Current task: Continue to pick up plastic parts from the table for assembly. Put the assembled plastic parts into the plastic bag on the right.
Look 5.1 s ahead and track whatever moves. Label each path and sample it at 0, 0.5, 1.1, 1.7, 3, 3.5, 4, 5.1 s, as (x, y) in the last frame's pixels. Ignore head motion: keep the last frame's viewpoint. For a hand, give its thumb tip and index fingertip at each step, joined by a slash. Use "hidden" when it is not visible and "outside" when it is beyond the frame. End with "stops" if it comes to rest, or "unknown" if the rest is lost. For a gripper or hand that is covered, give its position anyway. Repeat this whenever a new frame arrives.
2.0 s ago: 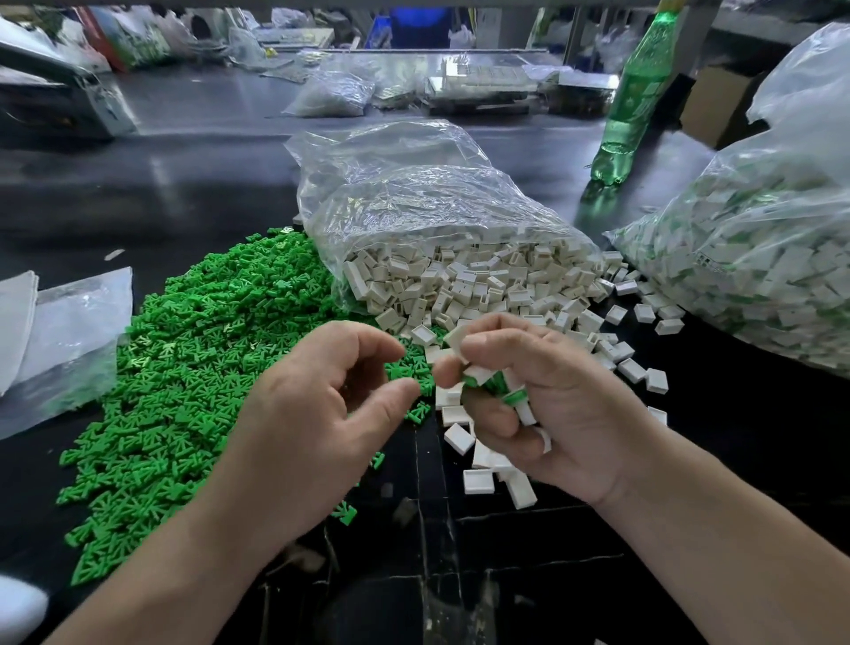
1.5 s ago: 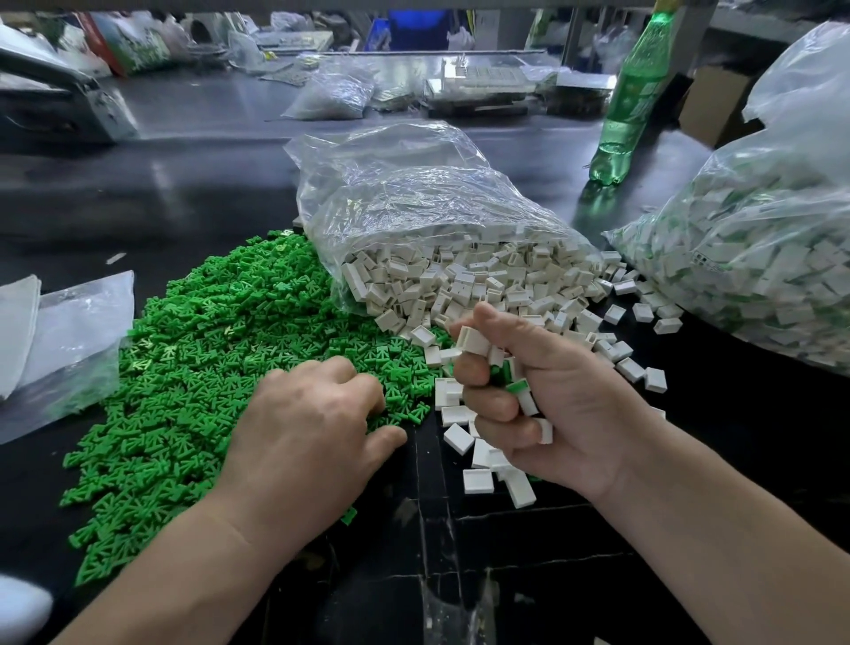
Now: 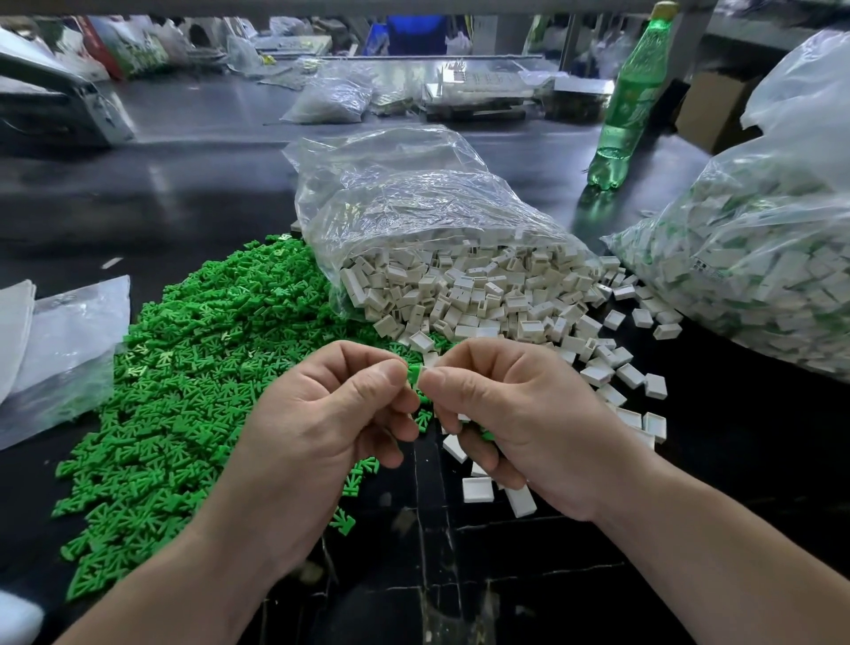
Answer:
handful of assembled white and green parts: (485, 434) (498, 445) (491, 444) (488, 448) hidden hidden hidden hidden
left hand: (400, 376)/(407, 380) (412, 369)/(461, 372) (405, 365)/(450, 359) (414, 377)/(438, 367) (438, 412)/(454, 395) (444, 415)/(460, 406) (398, 393)/(378, 344) (448, 452)/(419, 413)
right hand: (421, 380)/(438, 408) (425, 393)/(422, 416) (415, 379)/(407, 403) (413, 382)/(414, 418) unknown

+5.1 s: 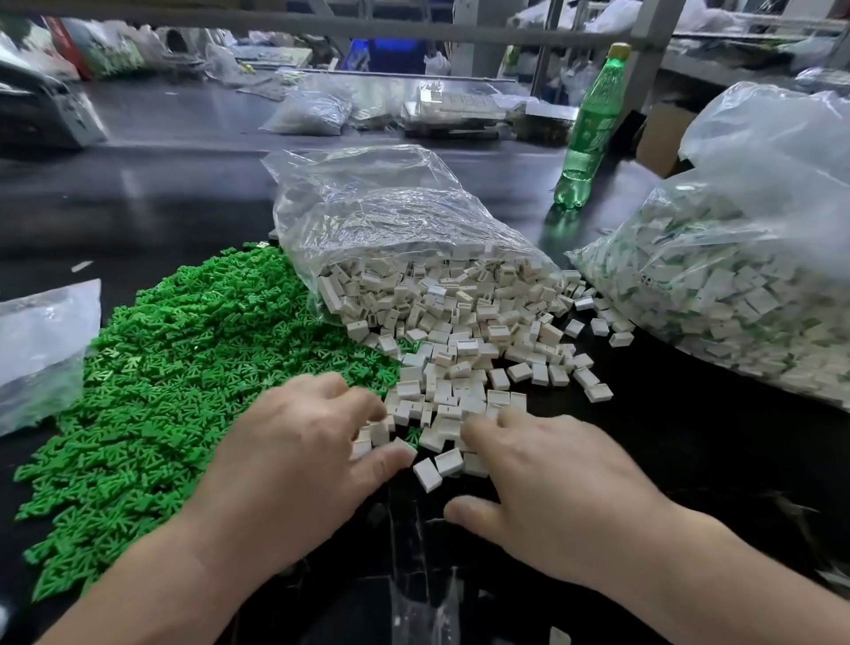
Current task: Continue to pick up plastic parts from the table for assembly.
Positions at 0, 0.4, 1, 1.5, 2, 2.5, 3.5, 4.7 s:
white plastic housing: hidden hidden (439, 377) (572, 287) (462, 366) (437, 372) (428, 381) (421, 385)
left hand: (417, 448)/(391, 414) (402, 464)/(391, 428) (422, 489)/(408, 468) (435, 484)/(417, 467) (430, 384)/(420, 368) (418, 374)/(412, 366) (419, 363)/(445, 357) (394, 357)/(449, 358)
right hand: (429, 495)/(453, 439) (414, 444)/(417, 442) (442, 361)/(427, 371) (565, 294)/(566, 280) (455, 379)/(440, 352) (441, 360)/(428, 383) (438, 360)/(428, 405) (437, 367)/(401, 393)

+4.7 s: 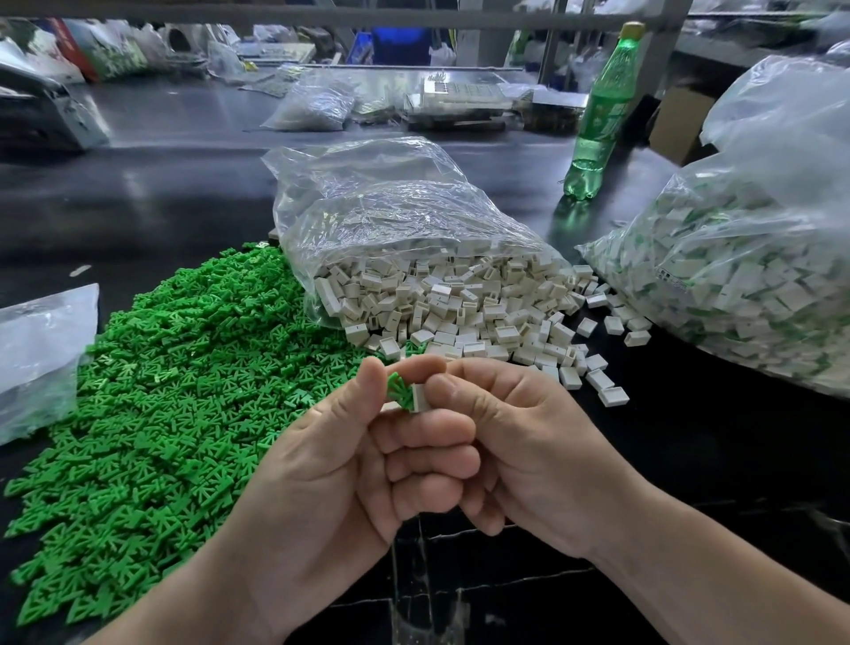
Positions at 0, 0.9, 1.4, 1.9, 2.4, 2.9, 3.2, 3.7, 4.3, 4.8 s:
white plastic housing: (420, 398) (417, 402) (456, 397) (493, 393) hidden hidden hidden (484, 426) (482, 425) (471, 436)
green plastic clip: (400, 391) (407, 403) (443, 396) (476, 390) hidden hidden hidden (472, 433) (473, 429) (463, 436)
white plastic housing: hidden hidden hidden hidden hidden hidden (406, 426) (438, 389) (434, 385) (421, 397)
left hand: (387, 370)/(450, 367) (411, 392)/(450, 369) (419, 395)/(444, 376) (360, 395)/(359, 392) (414, 463)/(388, 443) (379, 433)/(366, 428) (411, 423)/(405, 430) (337, 411)/(329, 401) (369, 375)/(377, 372) (403, 397)/(390, 384)
right hand: (436, 379)/(399, 405) (426, 386)/(411, 425) (422, 386)/(403, 418) (491, 369)/(477, 358) (392, 457)/(404, 440) (388, 466)/(394, 402) (400, 439)/(386, 380) (439, 391)/(414, 395) (438, 388)/(428, 389) (424, 399)/(409, 396)

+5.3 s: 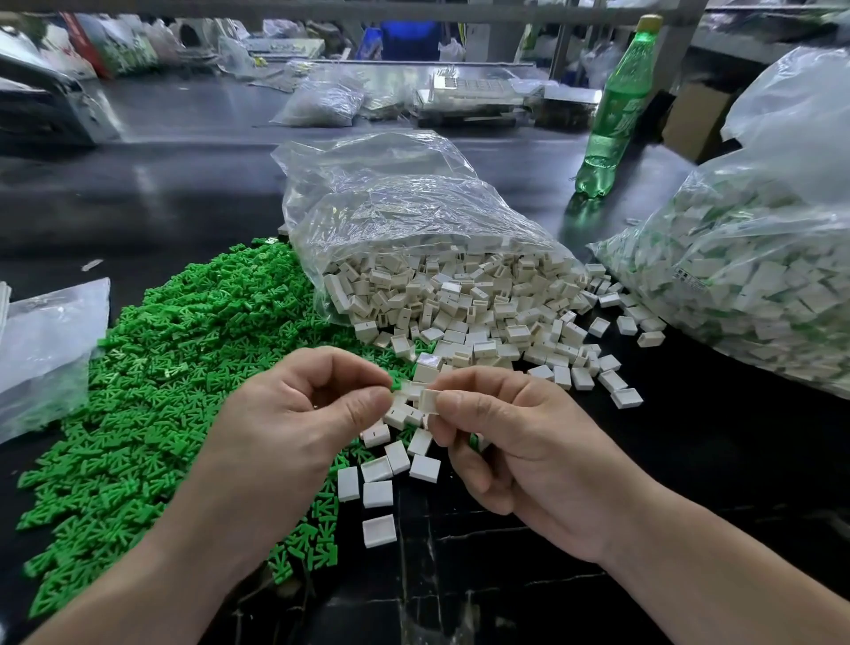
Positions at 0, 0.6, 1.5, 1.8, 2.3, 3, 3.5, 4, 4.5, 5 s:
white plastic housing: hidden hidden hidden hidden hidden hidden hidden (476, 467) (484, 447) (492, 428)
green plastic clip: (474, 442) hidden hidden hidden hidden hidden hidden (469, 472) (476, 450) (482, 428)
white plastic housing: (428, 399) (430, 394) (434, 395) (435, 394) (430, 384) (411, 413) (395, 436) (433, 411) (429, 421) (470, 407)
green plastic clip: hidden (416, 393) (428, 397) (429, 394) hidden hidden (387, 436) (426, 411) (422, 421) (463, 411)
left hand: (390, 398)/(393, 381) (412, 399)/(404, 397) (425, 392)/(425, 407) (427, 393)/(426, 407) (429, 391)/(422, 413) (361, 348)/(466, 446) (389, 348)/(447, 375) (429, 423)/(432, 396) (415, 420)/(425, 410) (426, 411)/(425, 410)
right hand: (429, 405)/(420, 403) (439, 395)/(421, 400) (435, 386)/(420, 425) (440, 388)/(421, 419) (432, 385)/(419, 429) (365, 470)/(352, 490) (402, 420)/(400, 470) (438, 402)/(429, 439) (428, 404)/(423, 452) (433, 398)/(430, 447)

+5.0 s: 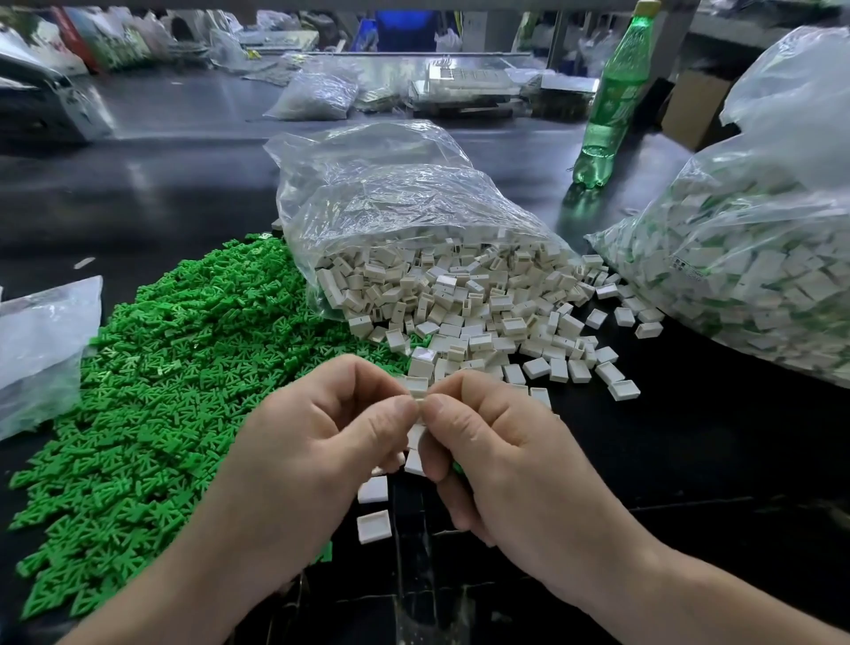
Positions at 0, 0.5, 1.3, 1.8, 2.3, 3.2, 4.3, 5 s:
white plastic housing: (485, 423) (493, 403) (485, 421) (480, 431) (478, 430) hidden hidden hidden
green plastic clip: (475, 422) (481, 401) (474, 423) (470, 435) (470, 434) hidden hidden hidden
white plastic housing: (463, 402) (510, 386) hidden hidden (494, 423) hidden hidden hidden
green plastic clip: (456, 406) (502, 394) (501, 419) (500, 433) hidden hidden hidden hidden
white plastic housing: hidden hidden (373, 422) (450, 402) (446, 392) (429, 391) (427, 411) (424, 395)
left hand: (418, 406)/(417, 405) (347, 376)/(328, 393) (393, 439)/(376, 429) (358, 455)/(330, 438) (345, 408)/(341, 417) (387, 386)/(405, 403) (426, 396)/(423, 429) (361, 347)/(461, 455)
right hand: (425, 393)/(423, 443) (483, 369)/(476, 370) (394, 424)/(391, 410) (437, 407)/(414, 380) (435, 379)/(436, 400) (432, 390)/(438, 424) (425, 407)/(431, 442) (355, 486)/(314, 476)

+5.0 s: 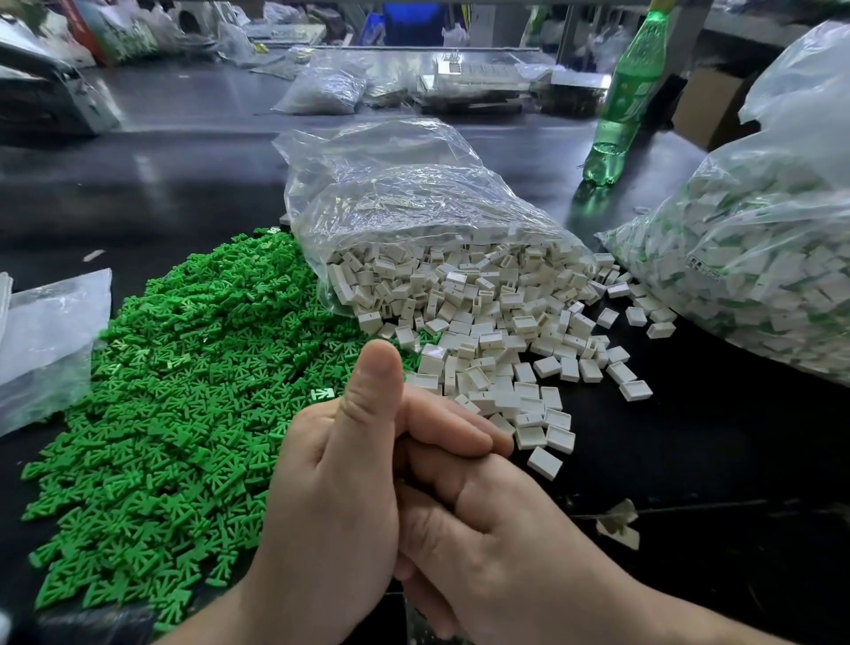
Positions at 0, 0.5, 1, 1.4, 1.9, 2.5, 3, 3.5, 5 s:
white plastic housing: (439, 392) (438, 379) (449, 409) (516, 398) hidden hidden hidden hidden hidden
green plastic clip: hidden hidden (437, 408) (520, 387) hidden hidden hidden hidden hidden
white plastic housing: (384, 523) (384, 523) (384, 523) (384, 523) (380, 456) (471, 408) (460, 394) (465, 388) (449, 387)
left hand: (379, 343)/(477, 454) (433, 387)/(441, 361) (455, 423)/(436, 406) (447, 554)/(406, 472) (405, 466)/(406, 436) (384, 431)/(370, 393) (371, 425)/(368, 397) (354, 409)/(345, 413) (409, 383)/(400, 372)
right hand: (369, 483)/(329, 473) (435, 390)/(448, 440) (449, 397)/(460, 439) (508, 350)/(509, 368) (434, 410)/(432, 415) (452, 377)/(436, 393) (450, 398)/(441, 381) (461, 376)/(459, 399) (449, 388)/(455, 406)

